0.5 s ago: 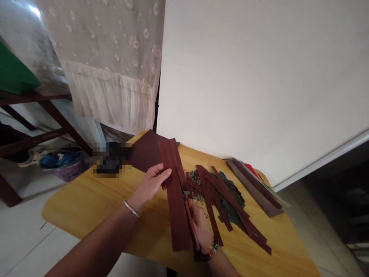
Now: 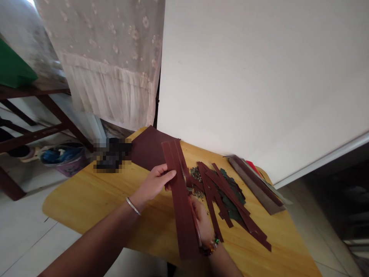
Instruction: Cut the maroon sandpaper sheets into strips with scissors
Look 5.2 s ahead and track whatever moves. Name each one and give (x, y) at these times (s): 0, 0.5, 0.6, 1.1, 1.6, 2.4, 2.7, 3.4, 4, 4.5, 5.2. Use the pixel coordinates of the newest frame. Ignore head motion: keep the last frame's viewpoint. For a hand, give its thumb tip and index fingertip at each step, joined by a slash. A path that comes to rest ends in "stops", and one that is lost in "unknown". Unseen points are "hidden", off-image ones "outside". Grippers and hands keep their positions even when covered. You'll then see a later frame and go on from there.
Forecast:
maroon sandpaper piece: (180, 197) (181, 201) (181, 201) (180, 201) (179, 203) (181, 208) (181, 206) (178, 209) (183, 215) (184, 215) (181, 217)
left hand: (180, 172)/(178, 177) (180, 172)/(177, 178) (180, 173)/(177, 178) (178, 170)/(178, 173) (182, 173)/(181, 179) (182, 174)/(180, 180) (182, 174)/(180, 180) (178, 169)/(177, 174) (184, 177)/(182, 182) (183, 177)/(181, 182) (184, 180)/(183, 186)

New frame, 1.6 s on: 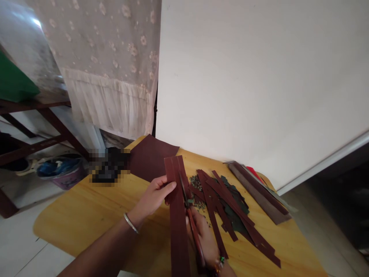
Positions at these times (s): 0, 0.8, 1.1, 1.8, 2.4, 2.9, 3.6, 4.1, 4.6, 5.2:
red-handled scissors: (189, 212) (191, 212) (190, 212) (187, 215) (191, 214) (191, 213) (190, 213) (191, 215) (196, 208) (200, 200)
maroon sandpaper piece: (178, 215) (181, 221) (180, 219) (177, 222) (183, 228) (184, 228) (181, 230) (180, 231) (179, 233) (169, 184)
narrow maroon sandpaper strip: hidden hidden hidden hidden hidden hidden hidden hidden (193, 211) (198, 221)
left hand: (180, 183)/(180, 189) (180, 183)/(179, 190) (181, 183)/(179, 190) (177, 178)/(175, 184) (182, 186)/(181, 192) (182, 187)/(180, 192) (183, 190)/(182, 196) (184, 192)/(183, 198) (183, 191)/(182, 195) (158, 163)/(151, 170)
right hand: (182, 219)/(177, 219) (184, 210)/(176, 223) (184, 213)/(176, 222) (181, 216)/(181, 227) (182, 213)/(173, 215) (183, 212)/(175, 217) (185, 213)/(178, 217) (182, 209)/(176, 218) unknown

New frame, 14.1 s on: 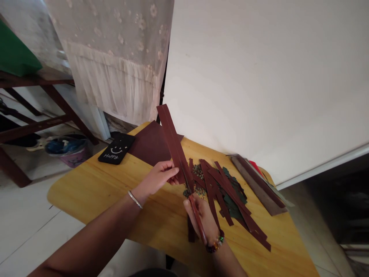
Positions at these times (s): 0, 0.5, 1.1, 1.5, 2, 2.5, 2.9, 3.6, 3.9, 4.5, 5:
maroon sandpaper piece: (173, 144) (173, 145) (171, 149) (173, 150) (174, 153) (174, 154) (174, 155) (173, 157) (176, 160) stops
left hand: (183, 169)/(179, 176) (183, 169)/(178, 176) (178, 162)/(173, 166) (178, 165)/(173, 170) (180, 169)/(176, 174) (180, 169)/(176, 175) (179, 170)/(176, 174) (178, 163)/(173, 169) (181, 169)/(179, 174) stops

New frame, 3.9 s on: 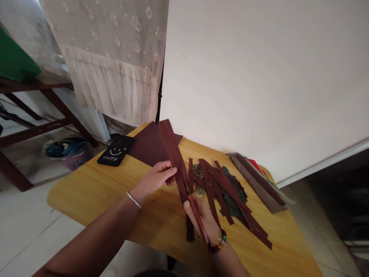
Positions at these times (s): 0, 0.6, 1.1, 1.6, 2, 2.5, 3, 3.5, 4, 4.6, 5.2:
maroon sandpaper piece: (175, 160) (175, 160) (176, 161) (173, 165) (175, 168) (180, 176) (180, 176) (179, 176) (180, 176) (179, 183) (182, 191)
left hand: (180, 169)/(178, 174) (180, 170)/(178, 174) (181, 170)/(178, 175) (176, 162)/(168, 166) (178, 164)/(171, 168) (182, 170)/(178, 174) (182, 170)/(176, 175) (181, 170)/(175, 175) (181, 171)/(175, 175) (177, 163)/(172, 169) (180, 169)/(175, 175)

